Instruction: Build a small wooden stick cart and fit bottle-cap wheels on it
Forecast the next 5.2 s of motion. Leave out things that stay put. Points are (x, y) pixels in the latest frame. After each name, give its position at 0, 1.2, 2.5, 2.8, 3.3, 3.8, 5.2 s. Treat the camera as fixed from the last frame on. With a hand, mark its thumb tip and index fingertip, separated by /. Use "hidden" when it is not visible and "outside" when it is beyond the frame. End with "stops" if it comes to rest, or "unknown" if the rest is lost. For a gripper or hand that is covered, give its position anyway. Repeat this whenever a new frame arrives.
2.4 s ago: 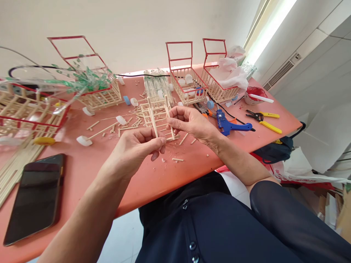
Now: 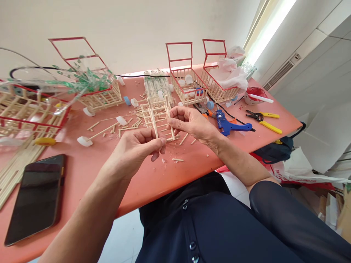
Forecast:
left hand: (170, 141)/(162, 150) (170, 142)/(163, 150) (169, 143)/(163, 150) (169, 143)/(163, 150) (169, 142)/(162, 150) (169, 142)/(162, 150) (160, 129)/(156, 141)

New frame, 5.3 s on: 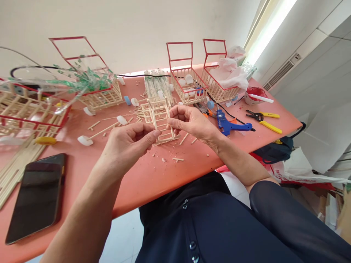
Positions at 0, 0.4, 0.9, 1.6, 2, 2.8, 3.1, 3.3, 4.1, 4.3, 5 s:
left hand: (162, 132)/(156, 139) (159, 130)/(154, 142) (158, 129)/(150, 143) (159, 131)/(151, 143) (158, 132)/(152, 142) (155, 129)/(156, 129) (155, 129)/(156, 130) (147, 124)/(149, 125) (133, 101)/(131, 93) (146, 106)/(146, 99) (154, 112)/(154, 109)
right hand: (159, 124)/(170, 120) (158, 123)/(169, 119) (157, 120)/(170, 119) (158, 121)/(171, 119) (163, 119)/(169, 120) (166, 119)/(169, 120) (166, 118)/(169, 120) (170, 114)/(173, 116) (183, 91)/(192, 107) (184, 91)/(192, 107) (177, 95)/(190, 110)

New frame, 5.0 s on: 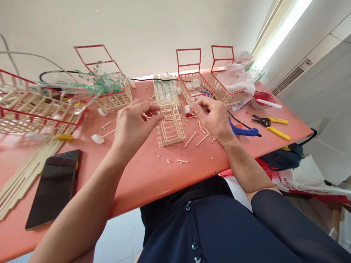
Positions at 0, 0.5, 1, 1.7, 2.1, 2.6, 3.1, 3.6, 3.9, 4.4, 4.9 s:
U-shaped wooden stick handle frame: (170, 123) (170, 123) (169, 123) (165, 117) (148, 104) (151, 104) (162, 113) (168, 117) stops
blue hot glue gun: (234, 129) (234, 129) (234, 129) (234, 129) (234, 129) (230, 128) (249, 117) (224, 123) (221, 122) (217, 121) (217, 121)
left hand: (162, 114)/(162, 112) (161, 115)/(162, 116) (160, 113)/(159, 114) (157, 110)/(153, 108) (143, 100)/(137, 96) (144, 101)/(140, 98) (155, 107)/(151, 103) (161, 111)/(159, 109) (161, 111)/(159, 110) (163, 113)/(161, 114) (161, 114)/(160, 113)
right hand: (185, 100)/(196, 114) (183, 102)/(193, 114) (180, 104)/(192, 115) (186, 100)/(193, 111) (231, 107)/(229, 109) (241, 134)/(235, 124) (245, 123)/(244, 117) (222, 132)/(221, 130) (218, 132)/(219, 133) (215, 130)/(218, 134) (215, 131)/(220, 136)

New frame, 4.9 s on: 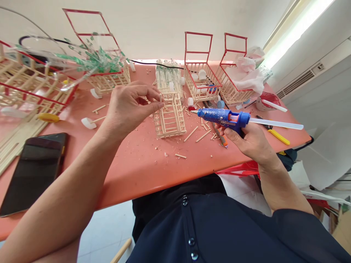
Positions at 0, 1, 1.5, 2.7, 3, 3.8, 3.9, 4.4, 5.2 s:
U-shaped wooden stick handle frame: (169, 110) (165, 109) (157, 100) stops
blue hot glue gun: (225, 118) (222, 118) (198, 128) (195, 126) (194, 126) (210, 124) (211, 127) (205, 131) (203, 133)
left hand: (163, 104)/(162, 103) (159, 99)/(158, 97) (151, 91)/(148, 89) stops
right hand: (221, 128)/(223, 134) (220, 129)/(220, 132) (198, 136)/(205, 139) (195, 135)/(200, 135) (195, 135)/(201, 137) (208, 135)/(214, 138) (209, 137)/(216, 139) (206, 138)/(207, 137) (204, 139)/(200, 137)

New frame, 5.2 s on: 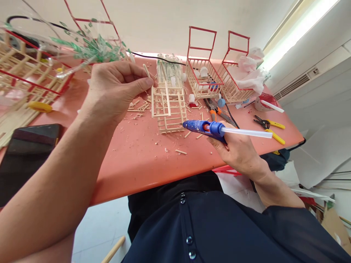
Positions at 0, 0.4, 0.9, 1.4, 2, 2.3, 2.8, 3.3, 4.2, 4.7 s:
U-shaped wooden stick handle frame: (160, 92) (160, 92) (162, 95) (171, 105) (173, 108) (174, 108) (173, 107) (169, 102) stops
blue hot glue gun: (207, 128) (208, 126) (209, 125) (230, 117) (228, 118) (227, 118) (219, 121) (205, 128) (199, 126) (200, 126)
left hand: (155, 83)/(151, 81) (154, 82)/(151, 80) (157, 86)/(153, 84) (165, 94)/(163, 93) (166, 95)/(165, 96) (167, 96)/(166, 98) (166, 95)/(164, 95) (162, 91)/(160, 90) stops
right hand: (206, 135)/(202, 134) (208, 133)/(210, 136) (206, 135)/(213, 141) (227, 126)/(226, 135) (225, 128)/(224, 136) (225, 128)/(224, 136) (217, 132)/(221, 139) (201, 138)/(209, 141) (195, 136)/(201, 137) (197, 136)/(204, 139)

